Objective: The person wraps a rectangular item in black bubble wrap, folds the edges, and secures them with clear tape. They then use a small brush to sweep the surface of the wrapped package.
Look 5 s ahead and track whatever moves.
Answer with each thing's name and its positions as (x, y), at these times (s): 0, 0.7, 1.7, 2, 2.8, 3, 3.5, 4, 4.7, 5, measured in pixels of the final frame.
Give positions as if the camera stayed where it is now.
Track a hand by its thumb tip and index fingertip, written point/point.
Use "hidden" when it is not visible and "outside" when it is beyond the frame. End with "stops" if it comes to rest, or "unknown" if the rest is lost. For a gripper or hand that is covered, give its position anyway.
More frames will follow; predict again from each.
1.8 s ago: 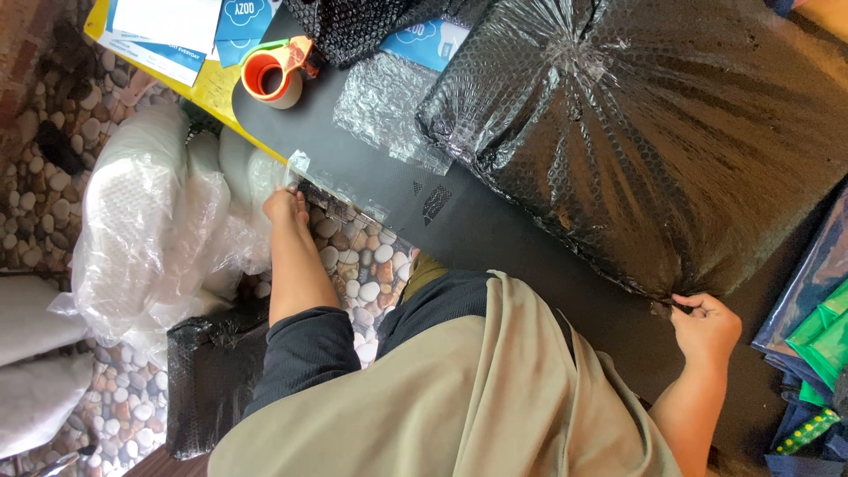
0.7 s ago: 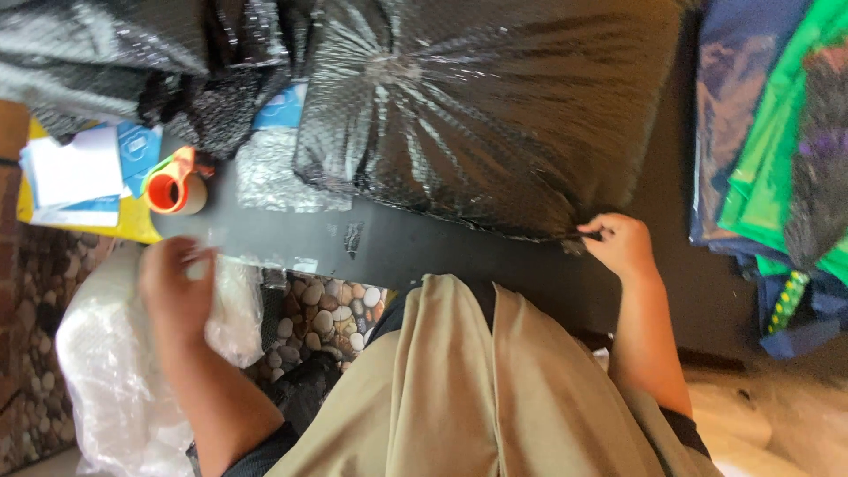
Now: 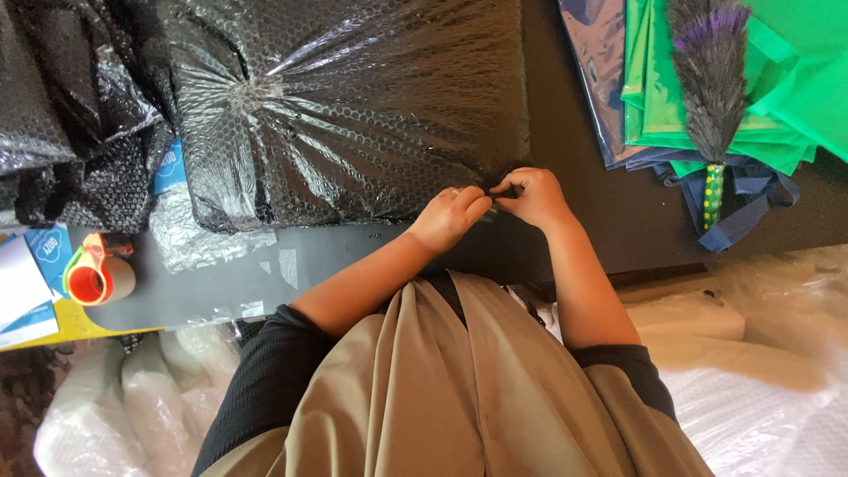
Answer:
black bubble-wrapped package: (351, 93) (351, 93) (351, 93) (351, 93) (381, 96) (365, 109) (360, 117) (370, 111) stops
left hand: (482, 209)/(484, 204) (474, 206)/(479, 188) (478, 215)/(473, 189) (414, 238)/(403, 229) (298, 175)/(253, 166) (277, 193)/(244, 183) (346, 277)/(298, 241) (228, 197)/(179, 185) (351, 211)/(350, 209) (329, 181)/(338, 180)
right hand: (492, 202)/(496, 192) (487, 196)/(496, 190) (490, 176)/(510, 191) (534, 126)/(530, 141) (472, 205)/(502, 206) (440, 238)/(447, 227) (496, 177)/(528, 184) (254, 292)/(267, 240) (442, 274)/(440, 267) (424, 241)/(428, 234)

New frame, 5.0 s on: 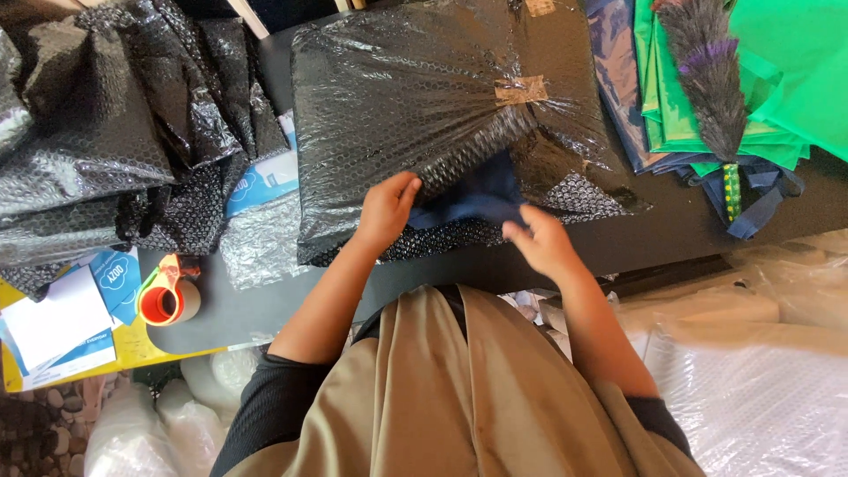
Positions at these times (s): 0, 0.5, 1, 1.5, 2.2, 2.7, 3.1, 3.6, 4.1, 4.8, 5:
left hand: (417, 182)/(422, 183) (429, 207)/(429, 213) (466, 214)/(471, 191) (481, 230)/(480, 231) (468, 241)/(470, 230) (448, 252)/(457, 214) (444, 234)/(455, 222) (448, 222)/(449, 218) (470, 211)/(472, 209) (470, 198)/(466, 200) (446, 225)/(443, 213)
right hand: (505, 228)/(506, 224) (520, 142)/(525, 126) (550, 212)/(558, 172) (528, 227)/(532, 217) (528, 216)/(538, 216) (491, 249)/(493, 217) (499, 220)/(495, 216) (509, 210)/(510, 212) (511, 196)/(516, 196) (484, 223)/(472, 210) (480, 222)/(469, 200)

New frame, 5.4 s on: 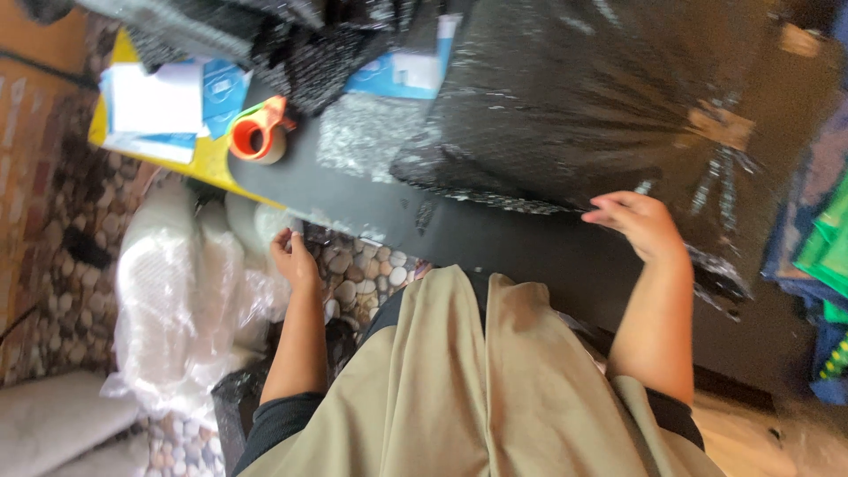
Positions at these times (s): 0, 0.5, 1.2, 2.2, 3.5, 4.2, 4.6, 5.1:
clear tape strip: (315, 228) (322, 232) (401, 237) hidden hidden hidden hidden hidden
left hand: (294, 232)/(286, 230) (316, 235)/(318, 237) (396, 234)/(390, 228) (584, 206)/(586, 198) (538, 184)/(533, 176) (437, 206)/(424, 188) (427, 206)/(422, 193) (448, 218)/(466, 186)
right hand: (601, 202)/(593, 200) (596, 196)/(592, 202) (621, 193)/(592, 202) (587, 226)/(598, 200) (602, 204)/(605, 199) (466, 239)/(452, 195) (472, 217)/(461, 183) (459, 207)/(463, 216)

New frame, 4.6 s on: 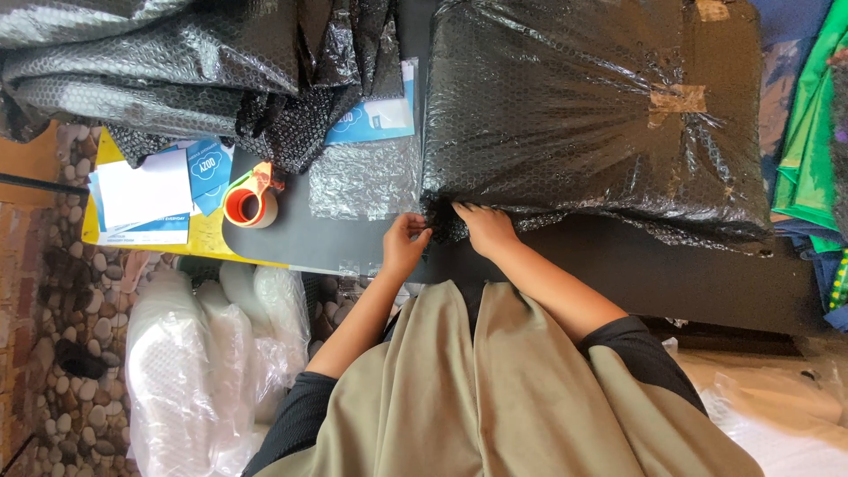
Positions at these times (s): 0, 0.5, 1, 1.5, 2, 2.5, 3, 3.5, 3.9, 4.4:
clear tape strip: (372, 273) (372, 273) (372, 273) (372, 273) (372, 273) (372, 273) (372, 273) (372, 273) (346, 276) (345, 255)
left hand: (428, 231)/(420, 220) (450, 239)/(460, 204) (444, 213)/(451, 207) (445, 216)/(447, 212) (435, 207)/(432, 202) (441, 192)/(428, 189) (440, 190)/(428, 189) (301, 250)/(296, 254) (347, 282)/(344, 287) (344, 264)/(340, 262)
right hand: (472, 232)/(454, 203) (459, 225)/(465, 231) (471, 214)/(479, 212) (481, 199)/(479, 202) (461, 197)/(480, 200) (462, 196)/(478, 191) (467, 191)/(477, 179) stops

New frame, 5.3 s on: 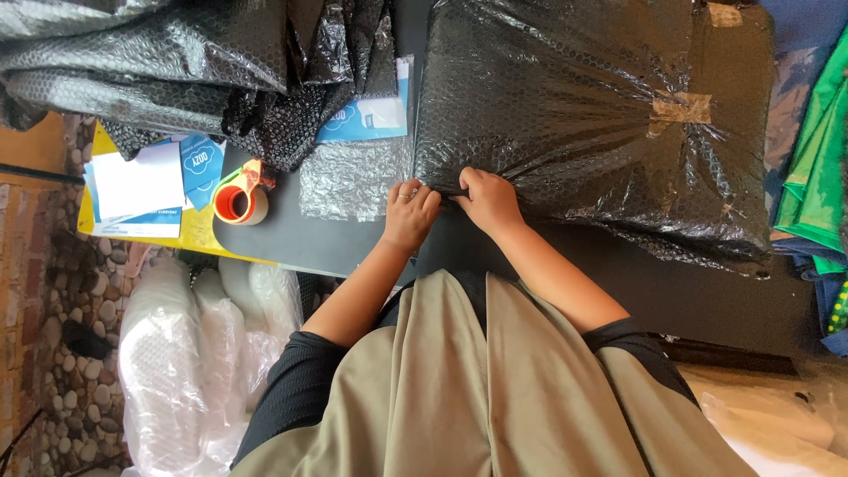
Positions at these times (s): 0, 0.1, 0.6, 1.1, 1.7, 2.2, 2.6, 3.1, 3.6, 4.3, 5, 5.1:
black bubble-wrapped package: (596, 113) (596, 113) (596, 107) (599, 107) (601, 107) (598, 116) (602, 120) (619, 115) (597, 100) (593, 99) (598, 96) (602, 97)
clear tape strip: (432, 193) (434, 188) (439, 182) (433, 169) (430, 173) hidden hidden hidden hidden hidden hidden hidden
left hand: (437, 197)/(431, 205) (439, 193)/(433, 199) (439, 203)/(435, 186) (438, 183)/(425, 152) (439, 184)/(427, 168) (441, 182)/(427, 170) (444, 201)/(428, 168) (532, 201)/(549, 175) (623, 263)/(649, 259) (650, 263)/(654, 263) (663, 260)/(669, 255) (658, 262)/(664, 256)
right hand: (460, 199)/(466, 188) (460, 199)/(466, 188) (449, 210)/(461, 185) (450, 194)/(463, 180) (443, 205)/(458, 179) (449, 218)/(459, 185) (623, 256)/(632, 256) (708, 290)/(734, 294) (682, 276)/(697, 263) (657, 274)/(672, 260) (703, 254)/(710, 254) (710, 254)/(717, 255)

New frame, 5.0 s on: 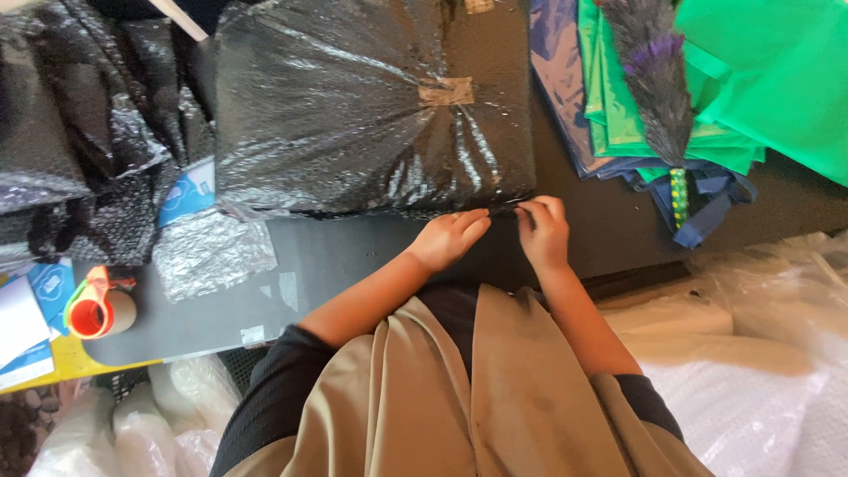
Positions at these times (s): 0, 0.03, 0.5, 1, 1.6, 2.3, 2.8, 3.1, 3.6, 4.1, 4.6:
clear tape strip: (252, 335) (252, 335) (252, 335) (252, 335) (246, 345) (236, 350) (197, 342) (447, 257) (518, 186) (509, 192) (511, 185)
left hand: (480, 228)/(482, 222) (474, 232)/(476, 225) (225, 333)/(217, 331) (253, 360)/(266, 346) (228, 369)/(242, 358) (227, 367)/(231, 368) (214, 335)/(194, 343) (440, 266)/(432, 257) (507, 201)/(511, 198) (505, 202)/(506, 181) (515, 174)/(508, 138)
right hand: (520, 209)/(522, 208) (523, 207)/(526, 206) (520, 191)/(528, 197) (519, 190)/(528, 192) (519, 190)/(530, 194) (520, 193)/(531, 195) (521, 196)/(530, 196) (520, 194)/(530, 194) (526, 191)/(533, 194) stops

